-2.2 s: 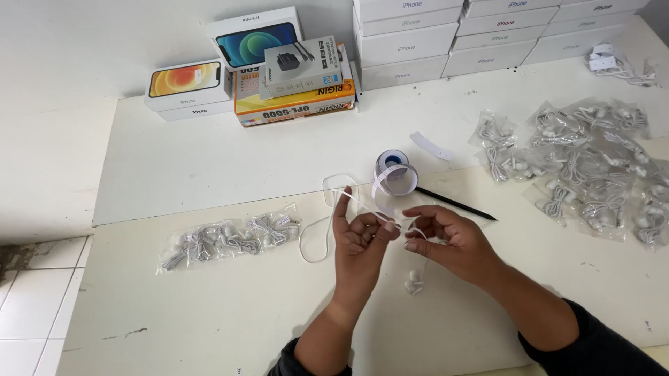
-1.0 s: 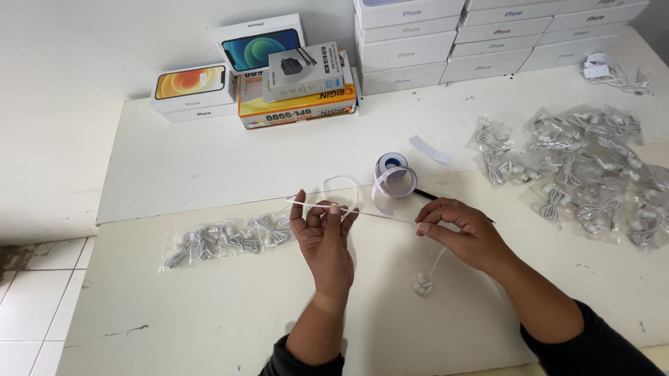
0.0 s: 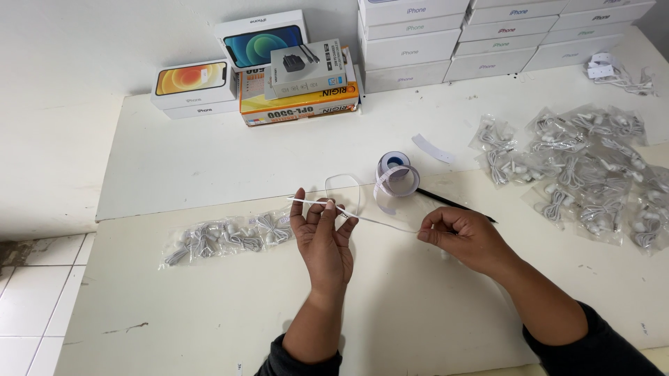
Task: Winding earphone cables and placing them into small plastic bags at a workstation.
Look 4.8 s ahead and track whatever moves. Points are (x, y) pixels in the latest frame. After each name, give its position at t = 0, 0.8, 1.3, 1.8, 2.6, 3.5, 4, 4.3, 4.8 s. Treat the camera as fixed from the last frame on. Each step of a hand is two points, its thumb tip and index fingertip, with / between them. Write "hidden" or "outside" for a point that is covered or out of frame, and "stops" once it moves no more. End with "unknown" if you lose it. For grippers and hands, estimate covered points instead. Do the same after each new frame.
white wired earphones: (358, 216) (368, 210) (361, 212) (364, 210) (369, 213) (371, 213) (367, 213) (368, 218) (392, 220)
left hand: (329, 206)/(301, 193) (369, 213)/(365, 200) (371, 216)/(346, 192) (360, 210)/(341, 191) (429, 253)/(426, 239) (403, 234)/(397, 215) (402, 242)/(402, 221) (399, 248)/(403, 226) (416, 228)/(407, 219)
right hand: (423, 233)/(425, 235) (424, 224)/(422, 231) (416, 236)/(419, 220) (413, 244)/(415, 241) (427, 226)/(429, 222) (411, 249)/(411, 227) (438, 213)/(440, 200) (440, 211)/(442, 198) (434, 224)/(433, 210)

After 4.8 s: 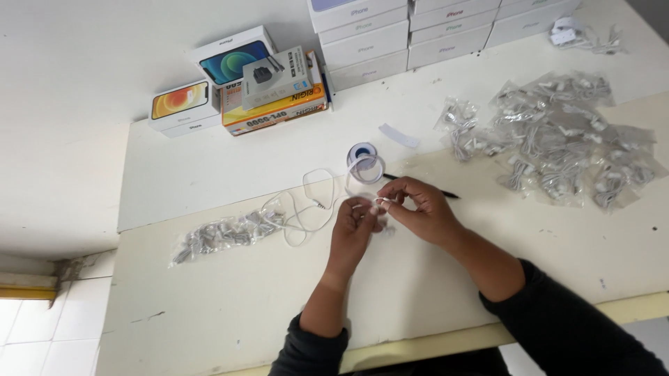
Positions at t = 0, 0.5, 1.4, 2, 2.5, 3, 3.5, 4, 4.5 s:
white wired earphones: (350, 205) (344, 204) (339, 204) (332, 200) (334, 194) (339, 212) (360, 218) (365, 211) (366, 213)
left hand: (374, 210)/(368, 203) (382, 214)/(359, 194) (358, 203)/(338, 188) (351, 213)/(343, 198) (325, 200)/(318, 178) (375, 239)/(370, 210) (370, 225)/(367, 213) (372, 224)/(372, 213) (375, 229)/(373, 219)
right hand: (383, 204)/(381, 192) (379, 220)/(376, 201) (377, 222)/(372, 201) (397, 204)/(392, 193) (381, 212)/(376, 193) (377, 217)/(369, 181) (394, 215)/(386, 218) (396, 210)/(384, 195) (394, 218)/(379, 195)

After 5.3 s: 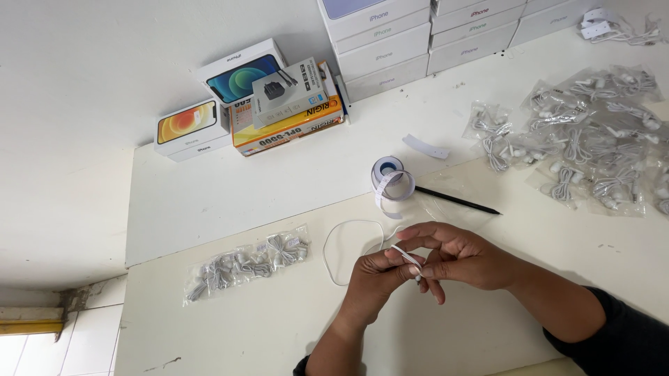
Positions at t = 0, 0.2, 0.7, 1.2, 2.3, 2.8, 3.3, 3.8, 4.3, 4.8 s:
white wired earphones: (399, 256) (398, 251) (383, 243) (385, 247) (408, 247) (408, 248) (411, 246) (417, 254) (404, 252) (384, 249)
left hand: (421, 267)/(422, 267) (414, 260)/(417, 258) (393, 248)/(393, 244) (382, 243)/(384, 246) (412, 261)/(411, 252) (417, 262)/(417, 257) (414, 266)/(419, 259) (421, 265)/(424, 261) (417, 261)/(417, 252) (381, 245)/(380, 245)
right hand: (423, 270)/(400, 239) (425, 265)/(407, 231) (416, 254)/(399, 244) (411, 257)/(403, 247) (426, 245)/(421, 240) (422, 250)/(417, 246) (419, 256)/(409, 241) (423, 254)/(422, 248) (419, 270)/(403, 238) (419, 273)/(415, 266)

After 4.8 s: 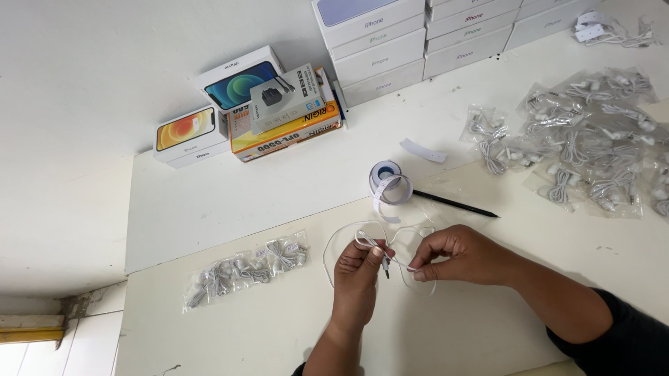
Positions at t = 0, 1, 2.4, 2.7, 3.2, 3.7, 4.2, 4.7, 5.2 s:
white wired earphones: (383, 253) (406, 251) (400, 257) (414, 259) (413, 256) (415, 265) (419, 267) (414, 259) (365, 249)
left hand: (379, 249)/(378, 249) (412, 267)/(414, 259) (398, 258)/(402, 256) (417, 271)/(421, 269) (416, 264)/(414, 267) (423, 269)/(426, 271) (424, 268)/(428, 279) (420, 263)/(420, 267) (352, 238)/(363, 239)
right hand: (417, 277)/(414, 270) (429, 249)/(410, 244) (436, 264)/(427, 256) (426, 257)/(421, 252) (416, 263)/(406, 237) (413, 263)/(411, 254) (417, 265)/(413, 256) (415, 261)/(413, 251) (413, 273)/(413, 271)

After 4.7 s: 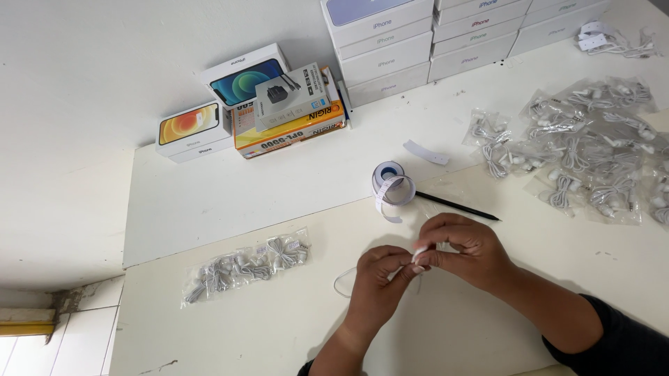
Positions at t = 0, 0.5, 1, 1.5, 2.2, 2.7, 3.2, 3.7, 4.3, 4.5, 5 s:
white wired earphones: (417, 259) (368, 248) (410, 250) (407, 251) (398, 246) (419, 262) (395, 249) (362, 234) (414, 250) (413, 252) (417, 258)
left hand: (423, 263)/(423, 267) (355, 237)/(366, 238) (409, 259)/(416, 250) (411, 264)/(416, 255) (394, 247)/(406, 257) (420, 271)/(421, 280) (396, 252)/(411, 255) (357, 235)/(372, 238) (412, 264)/(419, 254) (412, 261)/(417, 255) (414, 266)/(417, 274)
right hand: (419, 261)/(417, 251) (415, 273)/(416, 271) (428, 255)/(411, 248) (417, 271)/(407, 244) (420, 246)/(423, 229) (416, 252)/(410, 249) (403, 285)/(406, 252) (424, 251)/(416, 256) (422, 254)/(422, 245) (418, 257)/(422, 250) (419, 256)/(414, 245)

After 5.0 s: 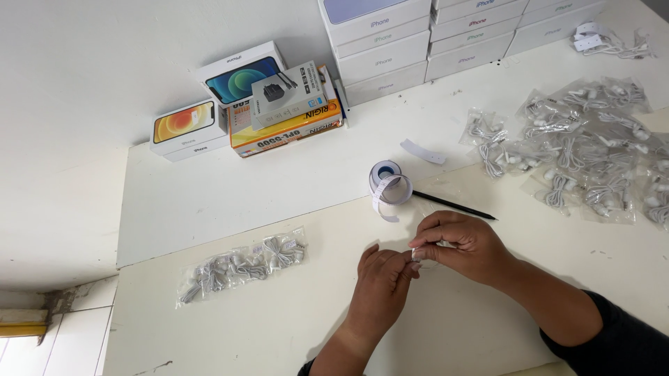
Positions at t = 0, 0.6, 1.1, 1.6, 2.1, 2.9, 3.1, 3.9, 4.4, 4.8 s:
white wired earphones: (415, 257) (367, 241) (403, 251) (407, 253) (410, 254) (358, 228) (349, 219) (410, 229) (403, 235) (410, 239)
small clear plastic bag: (440, 202) (440, 202) (440, 202) (440, 202) (440, 202) (440, 220) (439, 221) (419, 232) (413, 238) (419, 242)
left hand: (412, 265)/(415, 273) (368, 245)/(385, 252) (398, 255)/(403, 269) (407, 263)/(419, 267) (410, 267)/(409, 255) (349, 233)/(364, 242) (343, 223)/(357, 229) (399, 237)/(403, 248) (395, 240)/(407, 255) (401, 245)/(409, 259)
right hand: (417, 255)/(412, 244) (400, 280)/(405, 277) (424, 256)/(417, 251) (416, 244)/(419, 249) (407, 250)/(405, 249) (434, 217)/(443, 216) (434, 216)/(450, 217) (417, 232)/(407, 227) (415, 240)/(403, 240) (413, 247)/(403, 238)

